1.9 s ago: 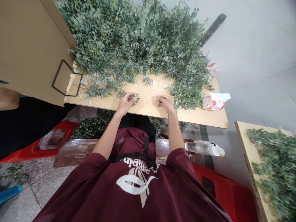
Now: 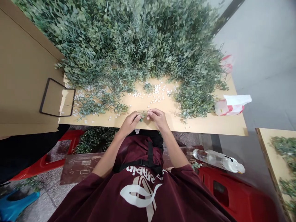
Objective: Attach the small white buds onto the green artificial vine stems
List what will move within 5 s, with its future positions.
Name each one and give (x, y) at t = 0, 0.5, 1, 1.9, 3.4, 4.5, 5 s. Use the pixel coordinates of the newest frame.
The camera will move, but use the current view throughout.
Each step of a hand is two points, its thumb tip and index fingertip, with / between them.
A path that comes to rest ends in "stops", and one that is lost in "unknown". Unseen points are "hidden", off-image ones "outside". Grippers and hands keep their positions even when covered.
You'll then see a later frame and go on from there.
left hand: (141, 116)/(143, 118) (142, 116)/(143, 120) (142, 116)/(143, 119) (142, 115)/(143, 119) (142, 114)/(142, 119) (146, 112)/(148, 108) (147, 114)/(146, 111)
right hand: (149, 112)/(148, 112) (146, 113)/(145, 115) (146, 113)/(145, 115) (145, 112)/(144, 114) (142, 113)/(142, 114) (155, 106)/(153, 106) (156, 105)/(155, 106)

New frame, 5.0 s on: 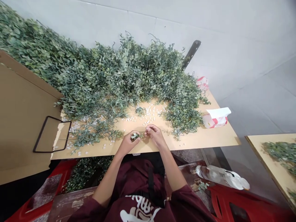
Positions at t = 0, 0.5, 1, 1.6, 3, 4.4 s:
left hand: (140, 137)/(140, 135) (138, 136)/(139, 136) stops
right hand: (147, 129)/(146, 129) (141, 133)/(140, 133) (139, 134)/(138, 134) stops

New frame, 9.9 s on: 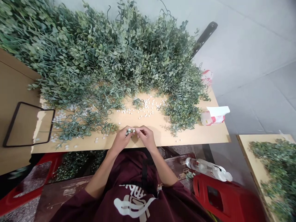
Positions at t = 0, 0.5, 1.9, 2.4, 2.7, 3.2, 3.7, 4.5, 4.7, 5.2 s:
small green vine sprig: (131, 131) (132, 130) (138, 152) (164, 157) hidden hidden hidden hidden hidden hidden
small green vine sprig: (137, 103) (137, 103) (137, 103) (137, 103) (137, 103) (143, 100) (142, 122) (132, 128) (136, 128) (133, 131)
left hand: (133, 131)/(135, 131) (135, 130)/(136, 127) (140, 151)/(143, 151) (154, 167)/(159, 151) (138, 119)/(146, 116) (147, 103)/(146, 101) (139, 128)/(135, 127) (132, 128)/(131, 123) (135, 132)/(135, 123) (134, 130)/(136, 130)
right hand: (137, 130)/(135, 131) (138, 130)/(136, 130) (143, 150)/(142, 150) (169, 157)/(167, 156) (169, 158)/(168, 156) (168, 157)/(164, 161) (151, 119)/(150, 116) (136, 140)/(135, 140) (141, 132)/(140, 132) (145, 131)/(146, 132)

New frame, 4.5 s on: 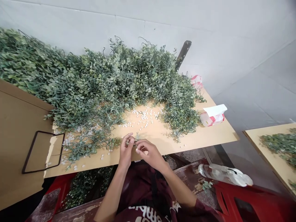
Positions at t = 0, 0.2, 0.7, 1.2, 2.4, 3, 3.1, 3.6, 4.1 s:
small green vine sprig: (134, 140) (138, 139) (136, 143) (141, 147) stops
small white bud: hidden hidden (147, 139) (144, 143) (143, 144) (142, 145) (142, 145) (142, 144) hidden
left hand: (133, 140)/(132, 135) (137, 143)/(136, 134) (136, 141)/(138, 142) (140, 144)/(141, 150) stops
right hand: (138, 150)/(137, 151) (142, 142)/(142, 143) (146, 140)/(147, 142) (144, 142)/(144, 144) (143, 143)/(145, 145) (143, 143)/(144, 145) (143, 143)/(144, 145) (142, 143)/(143, 144) (142, 144)/(141, 145)

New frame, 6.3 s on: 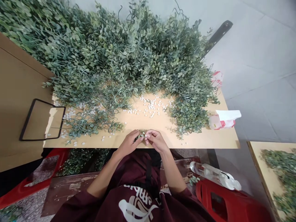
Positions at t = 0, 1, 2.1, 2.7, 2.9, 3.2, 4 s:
small white bud: hidden hidden (147, 114) (149, 130) (149, 133) (147, 136) (146, 136)
left hand: (143, 137)/(141, 141) (143, 137)/(140, 142) (146, 139)/(142, 138) (143, 134)/(143, 132) (142, 137)/(146, 135) (141, 137)/(144, 136) (141, 138)/(143, 138)
right hand: (147, 135)/(146, 137) (144, 136)/(144, 137) (148, 117)/(144, 115) (149, 129)/(149, 130) (150, 133)/(149, 132) (148, 134)/(147, 135) (148, 135)/(147, 135)

